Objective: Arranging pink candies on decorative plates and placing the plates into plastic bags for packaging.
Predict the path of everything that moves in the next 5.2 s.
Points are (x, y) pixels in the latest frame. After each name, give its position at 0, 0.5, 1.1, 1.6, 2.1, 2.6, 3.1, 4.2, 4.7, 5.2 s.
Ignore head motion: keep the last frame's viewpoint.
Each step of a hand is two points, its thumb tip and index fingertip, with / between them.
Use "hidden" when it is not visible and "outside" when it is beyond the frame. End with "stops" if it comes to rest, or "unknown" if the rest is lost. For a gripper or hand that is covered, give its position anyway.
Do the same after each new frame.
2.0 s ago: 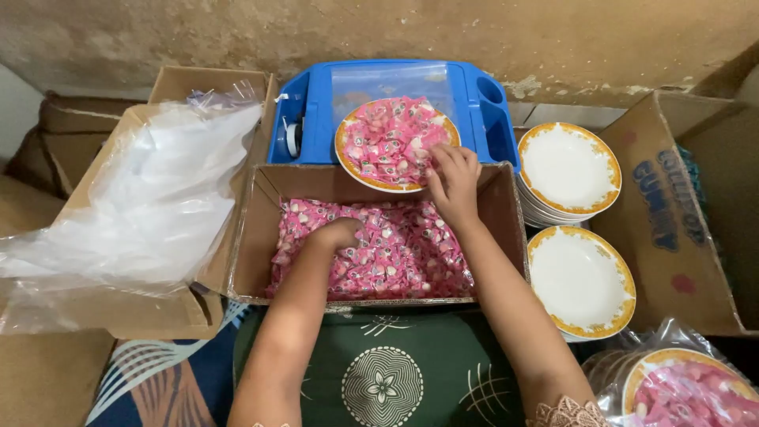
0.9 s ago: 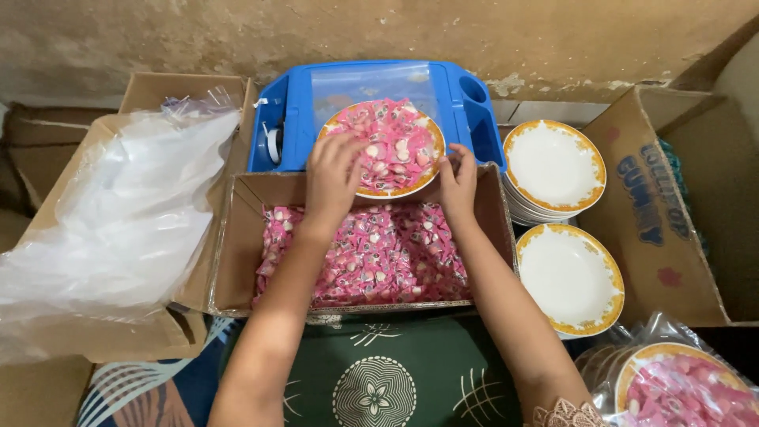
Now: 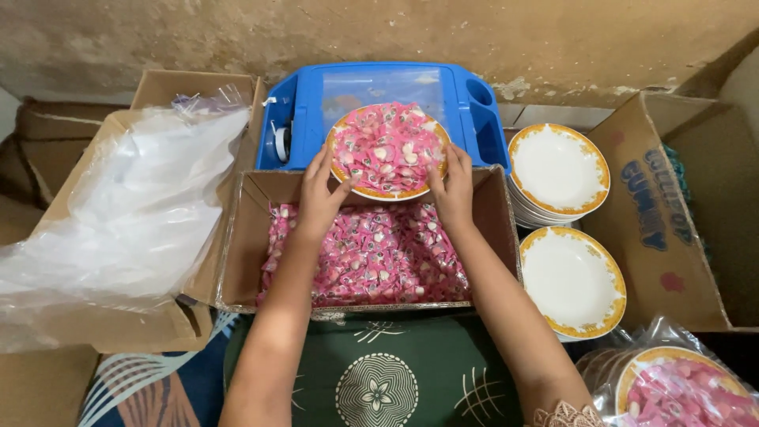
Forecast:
orange-rimmed plate of pink candies: (389, 151) (388, 148) (394, 145) (394, 145) (388, 144) (382, 140) (398, 134) (410, 144) (409, 147) (387, 157)
clear plastic bag: (383, 90) (380, 106) (390, 116) (388, 121) (383, 125) (377, 124) (389, 122) (415, 192) (415, 202) (396, 210)
left hand: (356, 181)/(331, 149) (356, 185)/(336, 153) (350, 180)/(350, 162) (342, 178)/(332, 170) (341, 184)/(331, 171) (334, 178)/(327, 171) (343, 176)/(337, 161) (364, 274)/(367, 268) (355, 303)/(357, 297) (331, 312)/(335, 306)
right hand: (426, 169)/(445, 146) (427, 171)/(445, 152) (451, 164)/(467, 158) (457, 168)/(469, 167) (424, 171)/(429, 161) (416, 169)/(420, 166) (429, 169)/(439, 155) (431, 184)/(450, 165) (430, 184)/(449, 169) (407, 188)/(424, 176)

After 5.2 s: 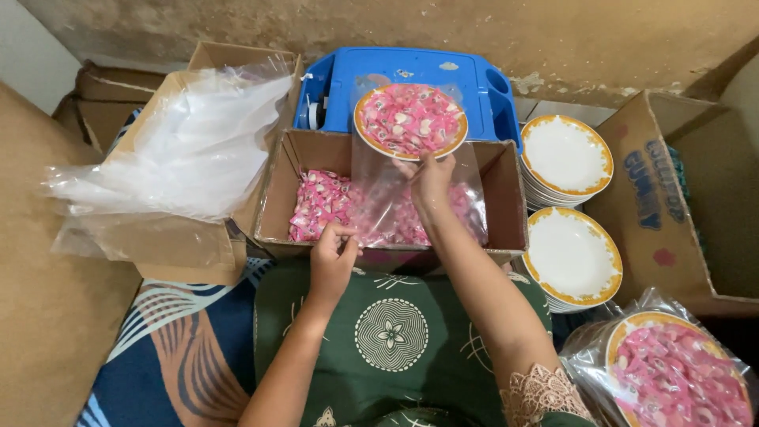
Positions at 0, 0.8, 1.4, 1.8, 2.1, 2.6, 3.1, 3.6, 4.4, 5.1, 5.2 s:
orange-rimmed plate of pink candies: (410, 121) (407, 119) (407, 119) (407, 119) (407, 119) (407, 119) (410, 129) (412, 159) (337, 199) (153, 348) (159, 354)
clear plastic bag: (415, 166) (416, 169) (413, 157) (411, 155) (412, 156) (408, 131) (411, 138) (413, 168) (340, 201) (164, 349) (169, 353)
left hand: (355, 241)/(358, 235) (332, 180)/(334, 178) (348, 159)/(348, 161) (354, 158)/(356, 165) (356, 162)/(359, 168) (358, 163)/(357, 164) (346, 165)/(361, 168) (359, 163)/(372, 170) (260, 239)/(257, 214) outside outside
right hand: (425, 150)/(441, 143) (531, 171)/(519, 178) (480, 159)/(477, 161) (474, 160)/(473, 165) (472, 157)/(474, 164) (474, 163)/(475, 165) (428, 153)/(440, 157) (437, 194)/(453, 178) (405, 202)/(398, 185) (160, 329)/(152, 313) (149, 341)/(150, 322)

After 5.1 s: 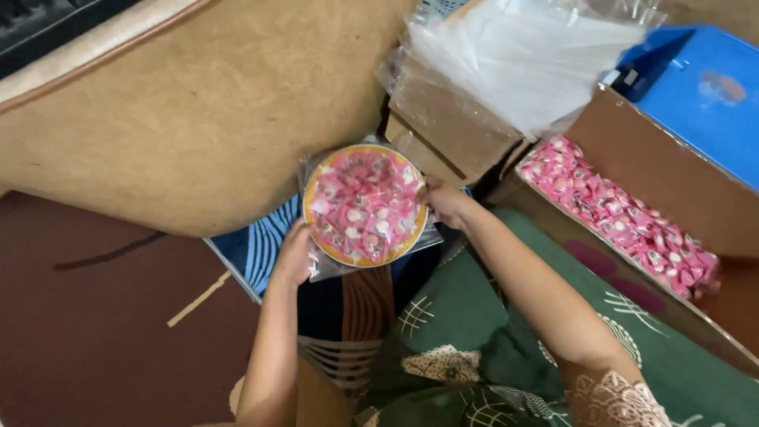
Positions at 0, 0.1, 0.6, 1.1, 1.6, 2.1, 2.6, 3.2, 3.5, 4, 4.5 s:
orange-rimmed plate of pink candies: (365, 205) (361, 211) (372, 216) (391, 200) (394, 211) stops
clear plastic bag: (368, 211) (365, 216) (375, 220) (394, 204) (378, 214) stops
left hand: (314, 227)/(315, 215) (314, 232)/(316, 224) (334, 229)/(334, 223) (354, 191)/(334, 172) (613, 169)/(626, 119) outside outside outside outside outside outside
right hand: (415, 198)/(412, 183) (401, 201)/(403, 188) (395, 206)/(401, 197) (455, 199)/(449, 190) (734, 246)/(732, 239) outside outside outside outside outside outside

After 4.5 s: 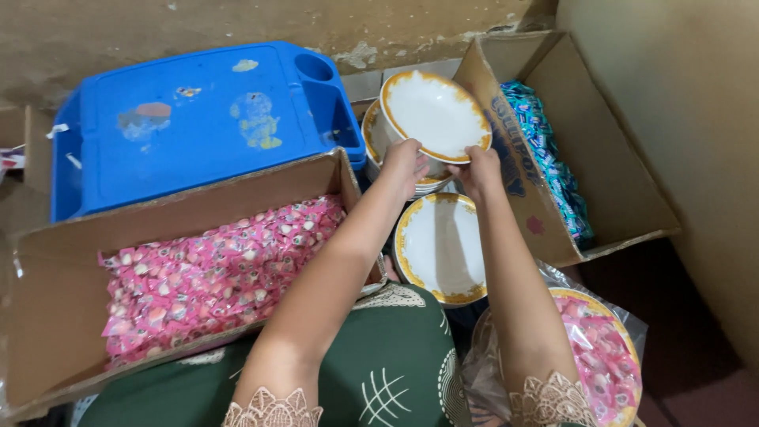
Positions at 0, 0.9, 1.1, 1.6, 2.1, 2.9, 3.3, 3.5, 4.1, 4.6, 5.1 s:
empty orange-rimmed white plate: (435, 115) (130, 175) (138, 178) (149, 171) (121, 178) (96, 197) stops
clear plastic bag: hidden hidden hidden hidden hidden hidden hidden hidden outside outside (21, 335)
left hand: (419, 142)/(410, 140) (100, 222)/(81, 213) (108, 221)/(92, 212) (120, 208)/(103, 202) outside outside outside outside (4, 420)/(24, 384) (12, 385)/(5, 365) outside
right hand: (471, 145)/(479, 146) (201, 172)/(215, 156) (208, 176)/(222, 159) (223, 170)/(236, 156) (215, 180)/(223, 144) (27, 343)/(22, 331) (30, 348)/(23, 342) (46, 341)/(38, 337) (19, 314)/(10, 312) (121, 226)/(110, 225) (117, 238)/(114, 238)

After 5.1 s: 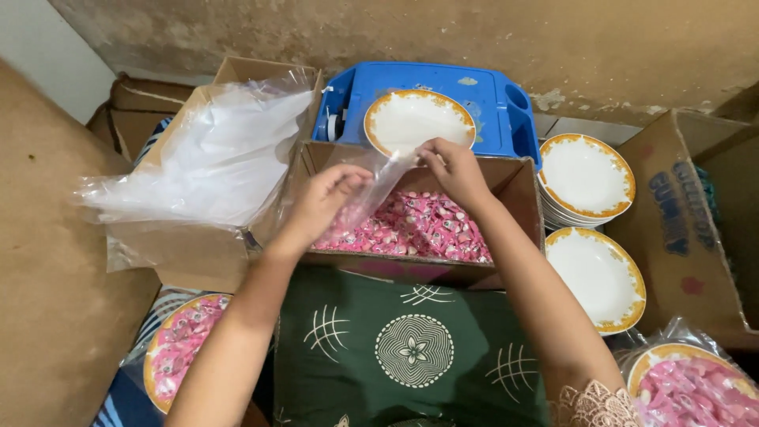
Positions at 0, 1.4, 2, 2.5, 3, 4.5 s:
clear plastic bag: (362, 190) (436, 143) (438, 145) (427, 149) (445, 105) (421, 44)
left hand: (359, 180)/(371, 176) (375, 176)/(357, 157) (413, 211)/(409, 177) (416, 200)/(417, 196) (377, 119)/(368, 105) (382, 66)/(389, 43)
right hand: (422, 156)/(420, 156) (427, 208)/(445, 186) (433, 210)/(446, 208) (442, 203)/(450, 200) (511, 121)/(505, 114) (449, 79)/(449, 73)

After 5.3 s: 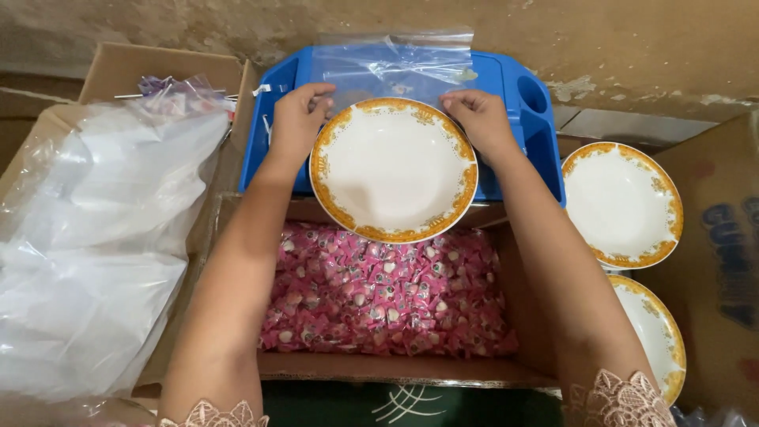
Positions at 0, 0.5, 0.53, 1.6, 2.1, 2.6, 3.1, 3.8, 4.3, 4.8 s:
empty orange-rimmed white plate: (394, 170) (407, 194) (410, 196) (449, 206) (426, 190) (411, 191) stops
clear plastic bag: (394, 74) (420, 131) stops
left hand: (330, 103)/(334, 89) (342, 147)/(338, 123) (341, 151)/(340, 129) (378, 214)/(333, 191) (337, 175)/(312, 150) (311, 190)/(305, 178) (372, 282)/(372, 252) (355, 305)/(356, 303) (370, 292)/(376, 265) (370, 287)/(375, 251)
right hand: (450, 103)/(444, 96) (466, 149)/(472, 118) (471, 152)/(477, 121) (530, 184)/(548, 157) (501, 195)/(525, 166) (518, 199)/(505, 199) (453, 255)/(462, 254) (440, 287)/(434, 261) (440, 283)/(427, 265) (428, 323)/(417, 318)

